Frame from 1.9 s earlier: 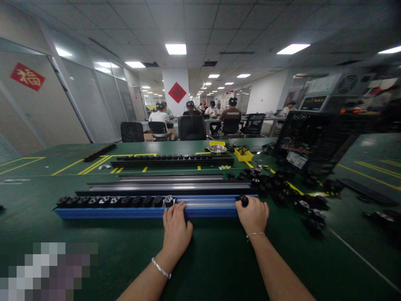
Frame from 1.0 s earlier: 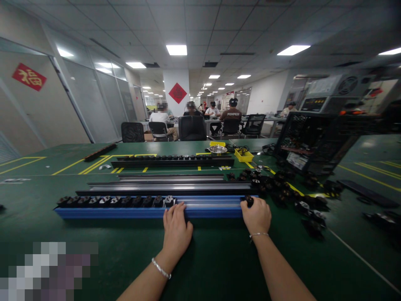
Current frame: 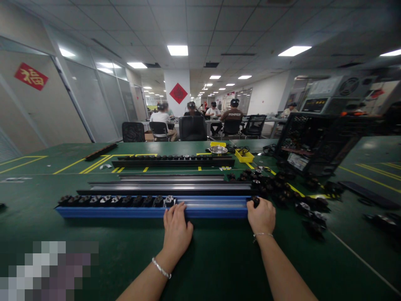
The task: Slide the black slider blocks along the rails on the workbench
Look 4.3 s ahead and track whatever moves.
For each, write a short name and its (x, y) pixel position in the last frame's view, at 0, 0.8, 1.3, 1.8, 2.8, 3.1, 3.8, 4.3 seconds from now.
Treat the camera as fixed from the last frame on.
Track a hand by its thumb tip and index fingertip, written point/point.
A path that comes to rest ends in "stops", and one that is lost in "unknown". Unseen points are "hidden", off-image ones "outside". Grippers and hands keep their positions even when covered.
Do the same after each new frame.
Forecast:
black slider block: (256, 201) (262, 202) (270, 202) (291, 212) hidden hidden hidden hidden
black slider block: (170, 200) (170, 200) (170, 200) (170, 200) (170, 200) (170, 200) (175, 200) (178, 201)
left hand: (185, 221)/(186, 206) (185, 221)/(187, 206) (185, 222)/(188, 207) (184, 220)/(186, 206) (179, 212)/(176, 201) (178, 211)/(175, 201) (181, 212)/(180, 201) (184, 214)/(184, 201)
right hand: (252, 202)/(256, 200) (258, 201)/(260, 200) (266, 202)/(267, 200) (285, 211)/(287, 212) (241, 213)/(240, 201) (237, 205)/(241, 213) stops

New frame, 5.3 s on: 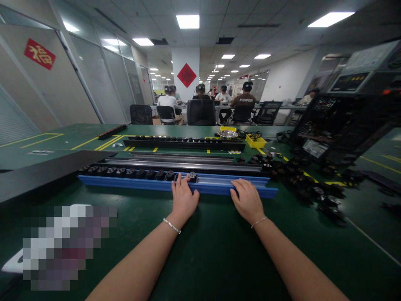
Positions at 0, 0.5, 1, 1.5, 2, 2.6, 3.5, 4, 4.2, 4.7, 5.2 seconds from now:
black slider block: (192, 177) (196, 176) (198, 177) (199, 176) (204, 176) (209, 177) (217, 177) (221, 178) (223, 178) (226, 178) (231, 178)
right hand: (232, 190)/(231, 183) (200, 179)/(202, 173) (195, 178)/(198, 174) (197, 177)/(200, 174) (201, 177)/(204, 175) (207, 178)/(209, 175) (216, 178)/(217, 176) (219, 179)/(220, 176) (220, 179)/(222, 176) (224, 179)/(226, 176) (229, 180)/(230, 177)

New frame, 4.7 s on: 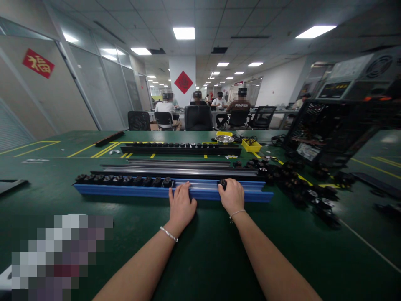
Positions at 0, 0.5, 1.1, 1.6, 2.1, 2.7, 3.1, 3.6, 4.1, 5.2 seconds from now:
black slider block: (223, 184) (228, 184) (231, 184) (234, 184) (239, 185) (245, 185) (250, 185) (257, 186) (263, 186) (288, 189)
right hand: (221, 184)/(223, 181) (225, 185)/(227, 182) (229, 185)/(231, 182) (231, 185)/(233, 183) (237, 185)/(238, 183) (242, 185)/(243, 183) (246, 185)/(247, 182) (253, 186)/(255, 183) (258, 185)/(259, 182) (281, 188)/(285, 187)

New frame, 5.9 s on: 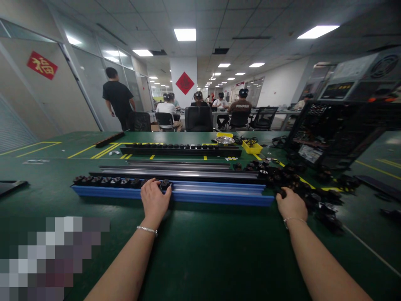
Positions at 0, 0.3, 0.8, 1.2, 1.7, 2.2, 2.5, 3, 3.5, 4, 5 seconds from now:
black slider block: (165, 185) (164, 185) (166, 185) (172, 186) (174, 185) (178, 185) (178, 185) (181, 186) (181, 186) (184, 185) (189, 186)
left hand: (168, 187)/(160, 182) (167, 186)/(161, 182) (166, 185)/(163, 184) (173, 185)/(170, 185) (175, 186)/(172, 185) (178, 187)/(174, 185) (179, 186)/(175, 186) (182, 186)/(178, 186) (182, 188)/(177, 187) (183, 188)/(180, 187) (186, 189)/(184, 187)
right hand: (279, 194)/(282, 189) (284, 192)/(289, 186) (246, 192)/(244, 185) stops

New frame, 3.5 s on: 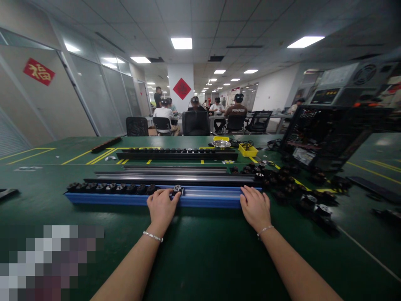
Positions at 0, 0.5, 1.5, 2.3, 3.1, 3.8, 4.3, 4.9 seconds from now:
black slider block: (178, 191) (181, 190) (186, 191) (190, 191) (193, 191) (194, 191) (199, 191) (202, 191)
left hand: (178, 192)/(173, 192) (180, 193)/(177, 192) (183, 194)/(181, 192) (188, 197)/(185, 192) (190, 201)/(189, 192) stops
right hand: (243, 195)/(241, 188) (243, 195)/(241, 189) (243, 195)/(241, 188) (227, 198)/(224, 190) (201, 198)/(197, 194) (200, 202)/(197, 196) (203, 201)/(201, 196) (206, 201)/(204, 196)

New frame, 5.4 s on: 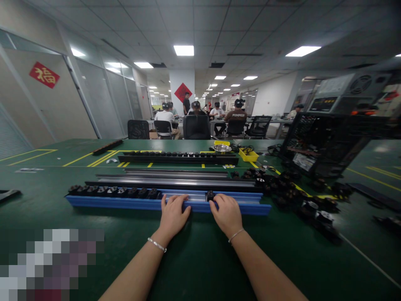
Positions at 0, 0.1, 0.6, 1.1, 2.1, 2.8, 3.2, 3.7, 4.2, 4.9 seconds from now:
black slider block: (210, 196) (211, 195) (215, 196) (222, 197) (233, 197) (241, 197) (246, 197) (251, 197) stops
right hand: (212, 201)/(213, 203) (211, 198)/(215, 202) (212, 196)/(215, 194) (219, 196)/(221, 195) (231, 197)/(233, 195) (238, 197)/(240, 196) (242, 197)/(244, 196) (248, 197)/(249, 196) stops

